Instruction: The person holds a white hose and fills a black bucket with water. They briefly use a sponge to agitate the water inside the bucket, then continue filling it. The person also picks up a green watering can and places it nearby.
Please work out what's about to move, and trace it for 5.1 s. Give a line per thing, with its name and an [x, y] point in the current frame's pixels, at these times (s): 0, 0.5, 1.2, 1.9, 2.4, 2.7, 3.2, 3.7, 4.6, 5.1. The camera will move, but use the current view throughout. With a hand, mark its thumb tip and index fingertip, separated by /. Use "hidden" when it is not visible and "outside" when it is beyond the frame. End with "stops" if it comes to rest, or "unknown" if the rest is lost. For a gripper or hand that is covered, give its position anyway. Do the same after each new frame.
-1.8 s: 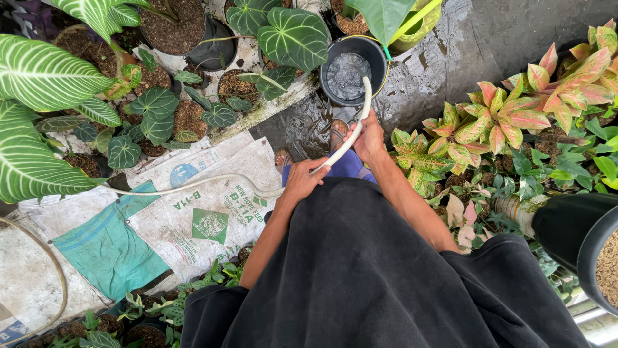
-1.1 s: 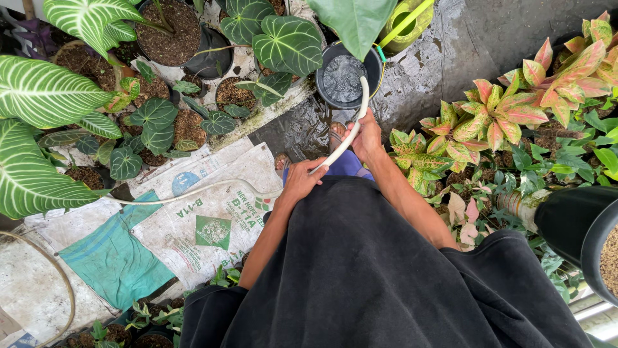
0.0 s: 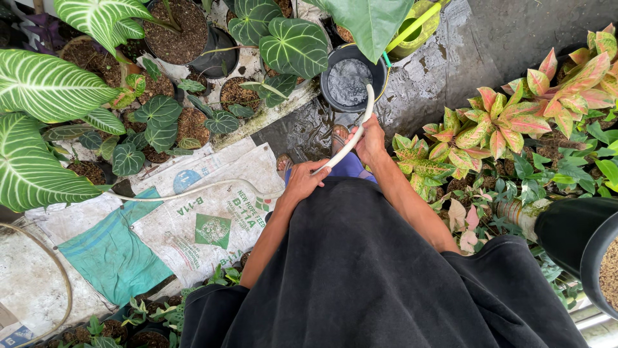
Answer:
white hose: [336, 159] [337, 159] [336, 159] [335, 159] [336, 159] [336, 159] [334, 160] [338, 144] [338, 114] [338, 130]
green watering can: [415, 26] [415, 26] [415, 26] [415, 26] [415, 26] [415, 26] [415, 26] [415, 26] [415, 26] [393, 32]
left hand: [328, 169]/[328, 158] [328, 169]/[327, 159] [326, 169]/[325, 160] [326, 170]/[325, 159] [326, 170]/[326, 160] [326, 170]/[326, 160] [327, 169]/[326, 159] [330, 157]/[327, 152] [336, 120]/[331, 120] [336, 133]/[330, 132]
right hand: [365, 122]/[364, 116] [365, 122]/[363, 120] [364, 123]/[362, 124] [364, 122]/[362, 124] [363, 123]/[362, 124] [363, 123]/[362, 123] [362, 123]/[359, 122] [361, 110]/[356, 102] [393, 60]/[391, 62] [398, 29]/[400, 37]

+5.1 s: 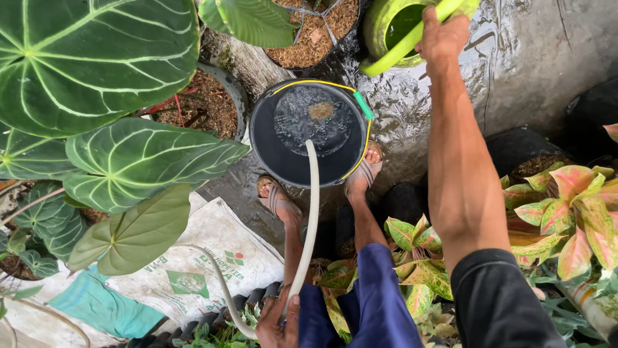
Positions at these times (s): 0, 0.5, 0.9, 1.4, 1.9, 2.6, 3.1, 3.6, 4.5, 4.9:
white hose: [300, 276] [305, 274] [306, 276] [308, 276] [310, 274] [308, 277] [299, 279] [298, 280] [292, 270] [267, 330]
green watering can: [410, 26] [429, 22] [416, 27] [406, 35] [406, 37] [406, 40] [390, 39] stops
left hand: [293, 296]/[287, 282] [297, 298]/[291, 286] [300, 298]/[292, 285] [301, 296]/[294, 284] [302, 293]/[296, 281] [301, 295]/[297, 283] [295, 293]/[289, 282] [293, 298]/[287, 287] [281, 301]/[274, 288] outside/[258, 332]
right hand: [427, 7]/[433, 21] outside outside/[466, 1] [434, 8]/[437, 19] unknown

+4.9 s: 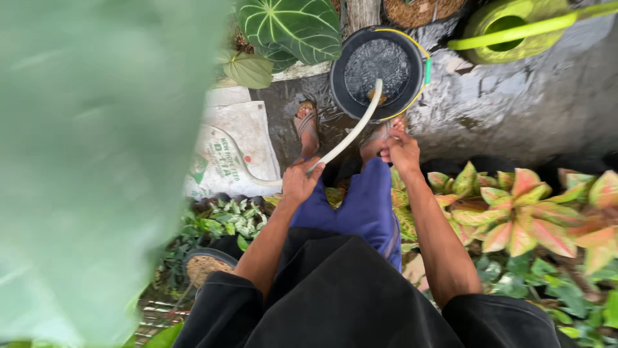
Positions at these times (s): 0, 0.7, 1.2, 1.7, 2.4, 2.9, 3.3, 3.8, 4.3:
white hose: [328, 158] [277, 179] [269, 182] [269, 173] [341, 147] [361, 141] [366, 142] [296, 179] [313, 184]
green watering can: [515, 30] [515, 30] [515, 30] [515, 30] [515, 30] [550, 17] [578, 70] [553, 226] [190, 174]
left hand: [322, 165]/[318, 159] [312, 163]/[309, 156] [305, 160]/[305, 155] [299, 154]/[298, 150] [332, 157]/[327, 154] [356, 148]/[350, 144] [360, 148]/[355, 145] [341, 159]/[337, 158] [341, 168]/[341, 171]
right hand: [391, 138]/[390, 132] [442, 174]/[443, 168] [405, 171]/[410, 160] [428, 186]/[434, 179] [537, 62]/[535, 62] [556, 31]/[560, 33] [607, 92]/outside outside [271, 171]/[265, 154]

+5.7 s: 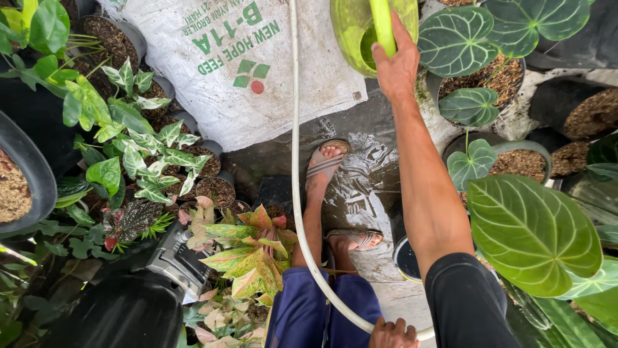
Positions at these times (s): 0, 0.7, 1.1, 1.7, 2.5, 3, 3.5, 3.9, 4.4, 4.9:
white hose: [323, 285] [318, 291] [320, 295] [323, 295] [335, 306] [319, 314] [316, 316] [330, 330] [334, 320] [334, 317]
green watering can: [372, 31] [333, 33] [337, 41] hidden hidden [337, 84] hidden hidden hidden hidden
left hand: [413, 338]/[403, 334] [414, 344]/[404, 337] [416, 347]/[408, 338] [414, 324]/[405, 318] [415, 332]/[409, 322] outside [406, 347]/[399, 345] outside outside/[414, 346] outside/[413, 342]
right hand: [376, 47]/[389, 11] [343, 42]/[351, 4] [342, 48]/[353, 16] [440, 220]/[461, 199] [455, 258]/[461, 245] [340, 85]/[349, 77] unknown

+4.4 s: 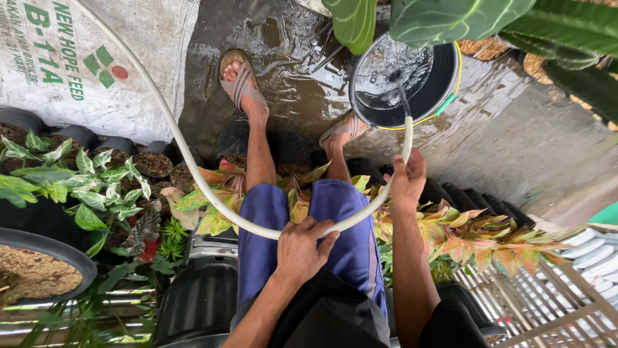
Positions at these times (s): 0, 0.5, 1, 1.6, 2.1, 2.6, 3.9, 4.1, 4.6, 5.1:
white hose: [256, 229] [248, 228] [247, 223] [270, 189] [267, 186] [267, 190] [294, 185] stops
left hand: [335, 235]/[331, 227] [328, 234]/[325, 224] [326, 226]/[323, 216] [357, 194]/[352, 185] [354, 187]/[348, 177] [352, 187]/[347, 178] [372, 159]/[372, 144] stops
right hand: [397, 157]/[411, 149] [416, 138]/[412, 131] [406, 138]/[405, 131] [446, 128]/[445, 119] [438, 113]/[436, 105] [420, 103]/[418, 98] [410, 102]/[413, 97] stops

